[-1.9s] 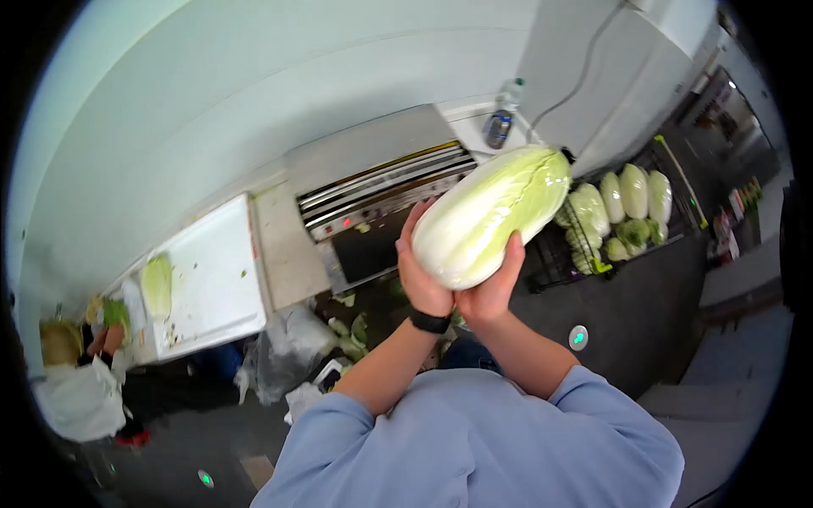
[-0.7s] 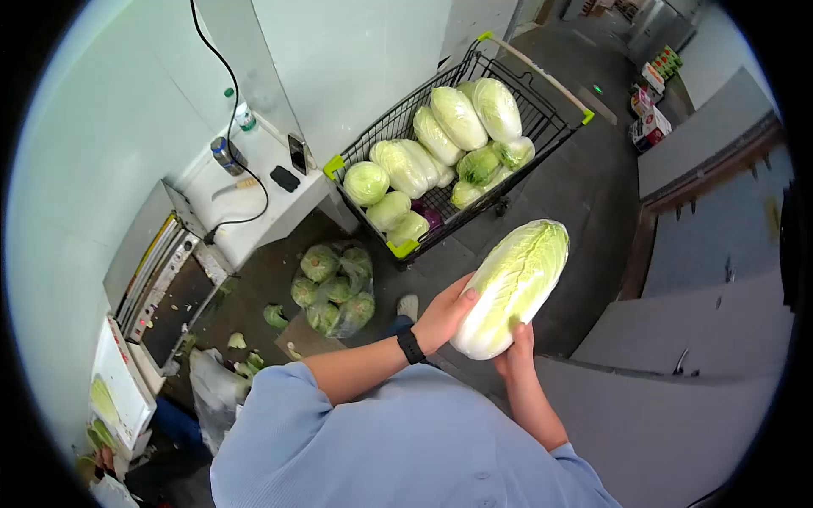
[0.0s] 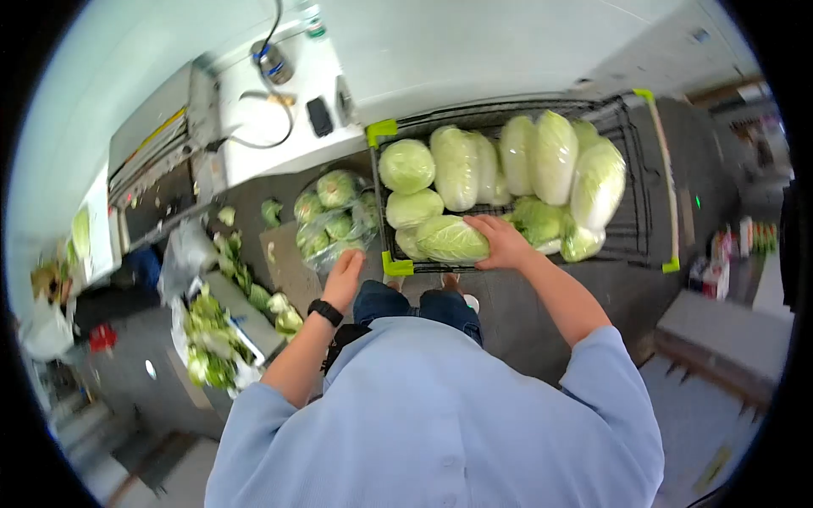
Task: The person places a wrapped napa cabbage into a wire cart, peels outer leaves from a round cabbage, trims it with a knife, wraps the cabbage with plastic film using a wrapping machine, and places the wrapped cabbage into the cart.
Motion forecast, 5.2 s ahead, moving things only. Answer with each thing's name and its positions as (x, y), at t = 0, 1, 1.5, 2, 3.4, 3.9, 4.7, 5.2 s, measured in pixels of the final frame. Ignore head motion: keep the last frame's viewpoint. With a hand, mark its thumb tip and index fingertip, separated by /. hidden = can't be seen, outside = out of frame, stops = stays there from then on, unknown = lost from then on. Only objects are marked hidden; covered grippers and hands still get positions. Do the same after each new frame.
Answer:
film-wrapped napa cabbage: (453, 240) (486, 202) (482, 207) (495, 201) (159, 441) hidden hidden hidden
left hand: (357, 253)/(362, 252) (430, 296)/(423, 290) (459, 257)/(452, 246) (460, 281)/(456, 270) (156, 431)/(153, 425) (65, 361)/(57, 351) (173, 313)/(174, 312) (198, 269)/(196, 271)
right hand: (480, 264)/(468, 216) (504, 237)/(481, 207) (501, 242)/(480, 211) (502, 239)/(484, 205) (307, 307)/(314, 297) (311, 263)/(314, 260) (186, 286)/(190, 281) (193, 261)/(190, 256)

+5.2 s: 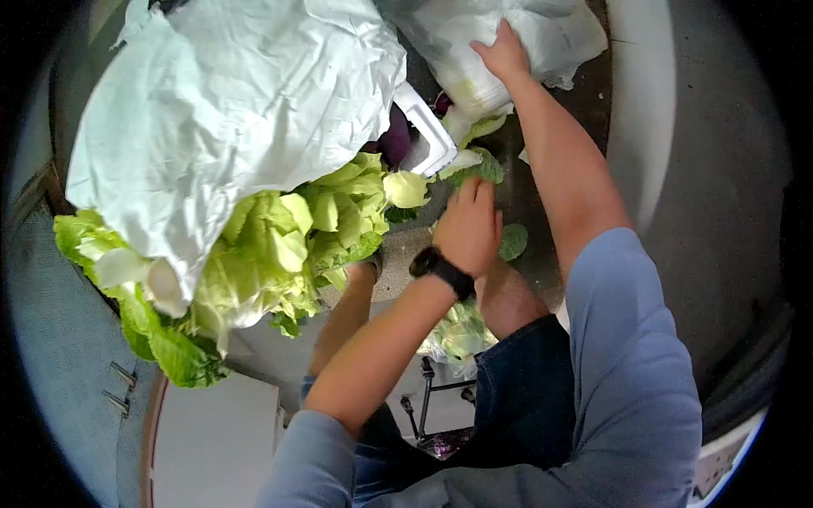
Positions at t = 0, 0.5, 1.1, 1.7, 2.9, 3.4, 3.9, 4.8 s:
translucent white plastic bag of napa cabbages: (495, 44) (503, 33) (509, 35) (510, 35) (483, 101) (488, 96) (480, 101) (483, 130)
left hand: (496, 210)/(490, 184) (481, 56)/(478, 46) (493, 55)/(486, 55) (500, 51)/(493, 51) (505, 166)/(502, 160) (471, 124)/(463, 125) (465, 159)/(474, 152) (406, 205)/(401, 194)
right hand: (482, 38)/(497, 26) (500, 43)/(517, 32) (496, 46)/(495, 35) (510, 51)/(510, 47) (547, 124)/(549, 126) (532, 151)/(527, 160) (505, 136)/(509, 126) (510, 215)/(517, 217)

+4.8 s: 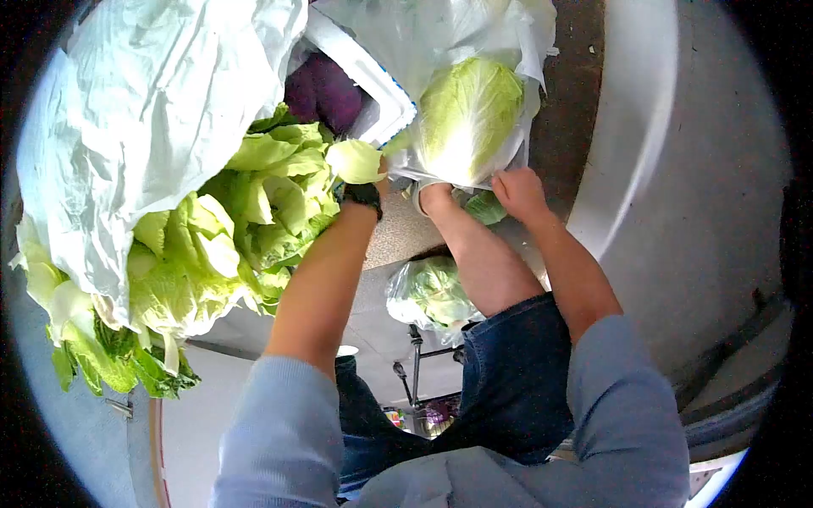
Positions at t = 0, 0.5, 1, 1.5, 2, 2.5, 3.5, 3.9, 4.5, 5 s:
translucent white plastic bag of napa cabbages: (457, 83) (460, 82) (448, 58) stops
clear plastic bag of round cabbages: (432, 296) (432, 296) (432, 296) (432, 296) (432, 296) (446, 302) (454, 328) stops
round green cabbage: hidden hidden hidden hidden (459, 341) (446, 320) (487, 501) outside outside outside
left hand: (374, 171)/(368, 159) (391, 177)/(387, 148) (376, 326)/(409, 319) (403, 415)/(401, 408) (405, 381)/(403, 376) (433, 290)/(432, 288) (481, 486)/(473, 460) outside outside outside
right hand: (492, 178)/(500, 180) (481, 164)/(485, 145) (377, 400)/(389, 361) (424, 391)/(419, 380) (435, 353)/(439, 346) (456, 321)/(454, 314) (435, 503)/(460, 492) outside outside outside

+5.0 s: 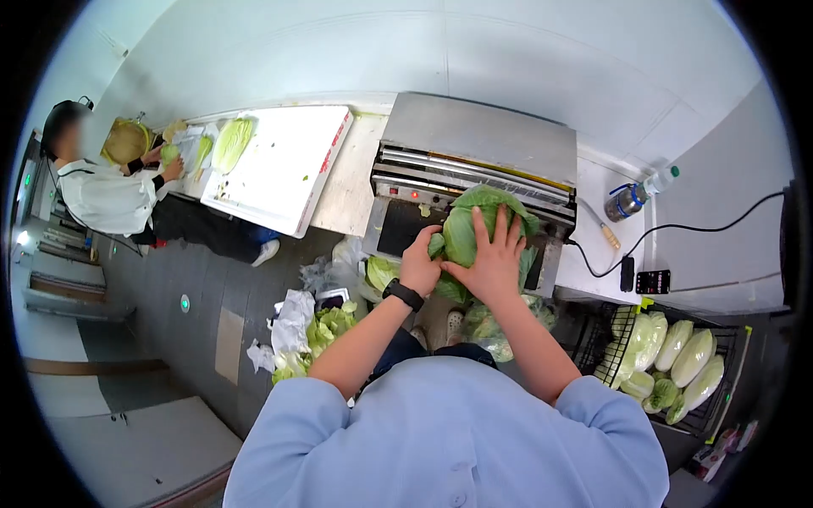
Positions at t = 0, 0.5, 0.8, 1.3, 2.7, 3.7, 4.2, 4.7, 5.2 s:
round green cabbage: (486, 231) (489, 230) (518, 239) (505, 239) (489, 243) (496, 251) (504, 244) (514, 241) (492, 242)
loose green cabbage leaf: hidden (444, 269) (440, 267) (289, 346) hidden hidden hidden hidden hidden
bunch of dark green cabbage leaves: hidden hidden hidden hidden (513, 212) (474, 234) (448, 263) (291, 330) (281, 328)
left hand: (443, 257)/(438, 227) (444, 257)/(439, 235) (433, 250)/(428, 236) (289, 348)/(267, 350) (458, 223)/(458, 192) (455, 246)/(458, 235) (437, 257)/(440, 247) (293, 346)/(280, 341) (288, 339)/(282, 329)
right hand: (453, 263)/(480, 211) (470, 272)/(501, 218) (528, 275)/(561, 219) (506, 271)/(532, 217) (470, 275)/(504, 224) (474, 266)/(525, 238) (505, 259)/(542, 228) (513, 248)/(545, 230) (484, 269)/(523, 226)

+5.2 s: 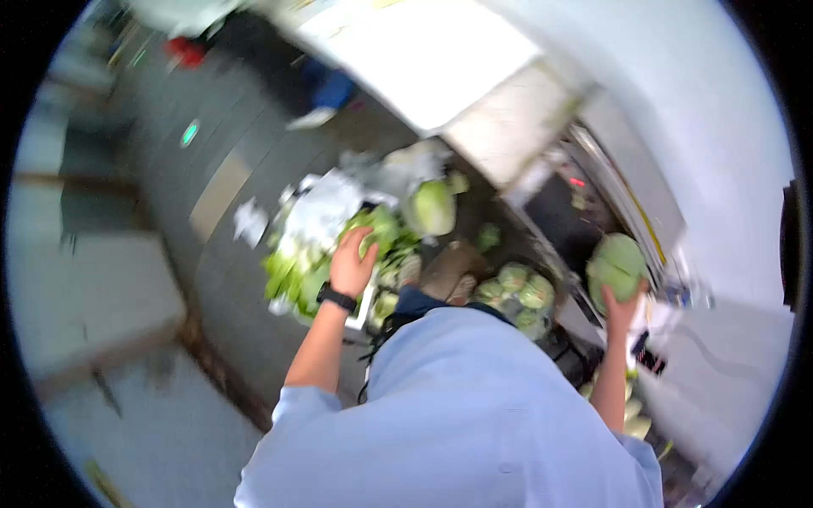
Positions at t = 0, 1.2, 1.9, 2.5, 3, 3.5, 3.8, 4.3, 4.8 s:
round green cabbage: (617, 269) (624, 284) (624, 295) (633, 304) (625, 298) (617, 280) (610, 275) (623, 291) (626, 285)
large dark green cabbage leaf: hidden (613, 226) (613, 236) (576, 251) (357, 258) (382, 237) hidden hidden hidden
left hand: (376, 248)/(372, 232) (595, 239)/(620, 232) (578, 282)/(610, 257) (595, 271)/(598, 263) (351, 231)/(328, 225) (359, 241)/(349, 225) (571, 269)/(583, 243) (621, 293)/(657, 271) (601, 295)/(643, 283)
right hand: (602, 287)/(640, 274) (599, 312)/(637, 283) (600, 317)/(640, 300) (621, 314)/(644, 316) (619, 306)/(642, 309) (594, 298)/(638, 285) (583, 312)/(623, 272) (621, 305)/(620, 302) (630, 288)/(639, 279)

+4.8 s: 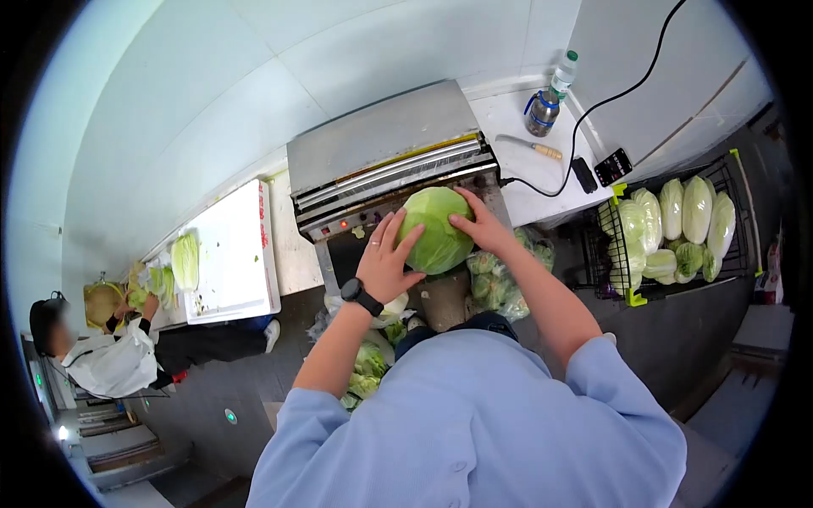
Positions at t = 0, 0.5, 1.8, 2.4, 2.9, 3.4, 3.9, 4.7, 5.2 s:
round green cabbage: (436, 230) (391, 239) (431, 233) (428, 236) (434, 228) (483, 207) (438, 218) (420, 241) (411, 247)
light green cabbage leaf: hidden hidden (374, 266) (365, 281) (375, 238) (320, 336) (317, 426) hidden hidden
left hand: (421, 274)/(422, 225) (384, 274)/(387, 252) (370, 303)/(371, 299) (352, 297)/(338, 284) (410, 247)/(399, 233) (324, 336)/(317, 332) (328, 422)/(320, 424) (405, 254)/(400, 230) (397, 251)/(396, 237)
right hand: (452, 218)/(460, 192) (393, 224)/(405, 193) (429, 258)/(439, 200) (432, 244)/(424, 192) (432, 231)/(438, 184) (504, 205)/(510, 178) (440, 208)/(441, 171) (418, 219)/(441, 199) (407, 217)/(425, 200)

